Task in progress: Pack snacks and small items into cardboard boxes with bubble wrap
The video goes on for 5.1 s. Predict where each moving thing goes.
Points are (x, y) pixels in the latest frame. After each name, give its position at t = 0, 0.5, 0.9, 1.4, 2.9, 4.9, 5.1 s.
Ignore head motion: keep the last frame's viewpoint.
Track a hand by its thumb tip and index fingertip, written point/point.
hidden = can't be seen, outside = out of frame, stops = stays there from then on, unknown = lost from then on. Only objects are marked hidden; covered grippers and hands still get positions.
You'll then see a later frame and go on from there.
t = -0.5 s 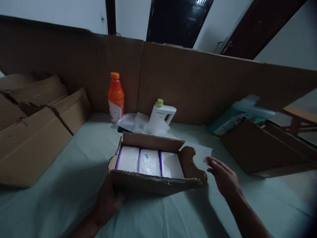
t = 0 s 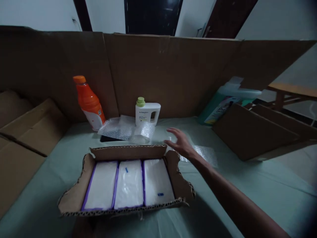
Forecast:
bubble wrap sheet: (144, 131) (188, 135) (186, 175) outside outside (121, 189) (117, 230)
left hand: (103, 209)/(101, 206) (104, 208)/(102, 196) (110, 201)/(105, 184) outside/(104, 220) (104, 237)/(105, 215) (113, 157)/(118, 158) (75, 171)/(90, 152)
right hand: (165, 141)/(165, 132) (193, 139)/(190, 138) (174, 176)/(163, 175) outside (178, 226)/(176, 216) (152, 168)/(153, 174) (188, 168)/(179, 168)

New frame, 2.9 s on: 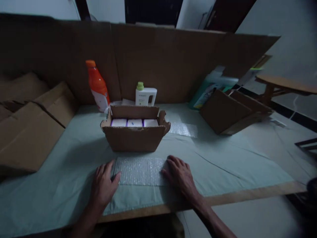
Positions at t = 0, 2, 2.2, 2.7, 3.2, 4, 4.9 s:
cardboard box of white and purple packs: (135, 130) (135, 130) (135, 130) (151, 122) (87, 123) (71, 101) (69, 104)
bubble wrap sheet: (141, 171) (132, 123) (64, 93) stops
left hand: (118, 169)/(116, 160) (124, 116)/(127, 119) (108, 112)/(112, 108) (133, 133)/(126, 119) (85, 153)/(68, 143) (82, 120)/(75, 119) (108, 135)/(104, 128)
right hand: (165, 167)/(165, 163) (150, 123)/(151, 128) (171, 117)/(167, 120) (161, 130)/(163, 126) (107, 121)/(108, 112) (86, 122)/(87, 115) (111, 163)/(111, 153)

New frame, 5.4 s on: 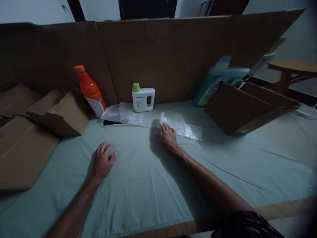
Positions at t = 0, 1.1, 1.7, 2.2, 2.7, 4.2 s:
cardboard box with red snack bag: (248, 108) (244, 108) (187, 136) (138, 163) (140, 162) (121, 136)
long bubble wrap strip: (182, 129) (145, 118) (145, 118) (145, 118) (145, 118) hidden
left hand: (115, 151)/(113, 145) (114, 152)/(112, 146) (108, 151)/(106, 144) (88, 175)/(92, 162) (114, 197)/(110, 177) (111, 156)/(103, 146)
right hand: (157, 133)/(159, 124) (248, 95)/(252, 104) (211, 144)/(208, 146) (202, 182)/(196, 160) (167, 183)/(169, 175) unknown

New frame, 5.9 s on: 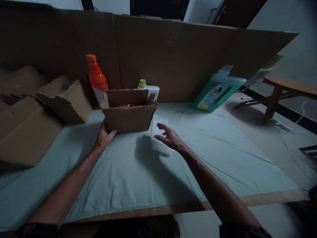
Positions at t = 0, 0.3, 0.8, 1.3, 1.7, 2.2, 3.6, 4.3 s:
long bubble wrap strip: (160, 136) (160, 136) (149, 153) (145, 166) (137, 175) (137, 175) (137, 164) (138, 168)
left hand: (115, 130)/(110, 119) (114, 126)/(110, 116) (124, 179)/(121, 157) (134, 197)/(139, 174) (128, 215)/(128, 186) (127, 199)/(129, 176) (129, 183)/(132, 172) (133, 180)/(133, 167)
right hand: (155, 135)/(156, 124) (144, 128)/(144, 117) (146, 179)/(144, 173) (143, 195)/(142, 178) (143, 205)/(133, 189) (140, 190)/(134, 179) (145, 193)/(141, 189) (145, 189)/(140, 180)

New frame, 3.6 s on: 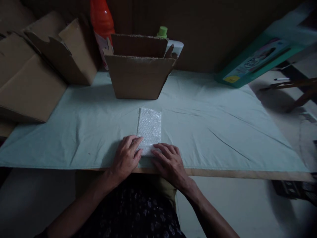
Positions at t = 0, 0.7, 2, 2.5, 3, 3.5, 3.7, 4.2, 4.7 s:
cardboard box with red snack bag: (140, 68) (140, 68) (140, 68) (144, 74) (123, 107) (121, 104) (118, 104) (157, 96) (64, 92)
long bubble wrap strip: (149, 131) (150, 135) (160, 133) (170, 136) (153, 97) (149, 104) (147, 107) stops
left hand: (140, 147)/(144, 138) (144, 145)/(145, 134) (134, 121)/(131, 102) (121, 81)/(129, 82) (103, 132)/(114, 124) (106, 130)/(117, 121) (92, 138)/(75, 116) (130, 128)/(113, 106) (70, 131)/(49, 122)
right hand: (155, 157)/(152, 153) (155, 154)/(151, 146) (163, 135)/(160, 139) (175, 138)/(173, 136) (162, 91)/(171, 99) (147, 113)/(146, 113) (184, 87)/(177, 77) (167, 116)/(171, 114) (95, 93)/(97, 82)

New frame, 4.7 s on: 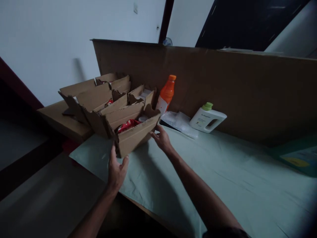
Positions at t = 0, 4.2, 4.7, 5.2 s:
cardboard box with red snack bag: (133, 128) (125, 118) stops
long bubble wrap strip: (143, 119) (143, 119) (153, 107) (162, 95)
left hand: (126, 156)/(116, 143) (152, 155)/(156, 153) (159, 146)/(158, 145) (157, 147)/(159, 146)
right hand: (150, 133)/(152, 126) (159, 207)/(149, 198) unknown

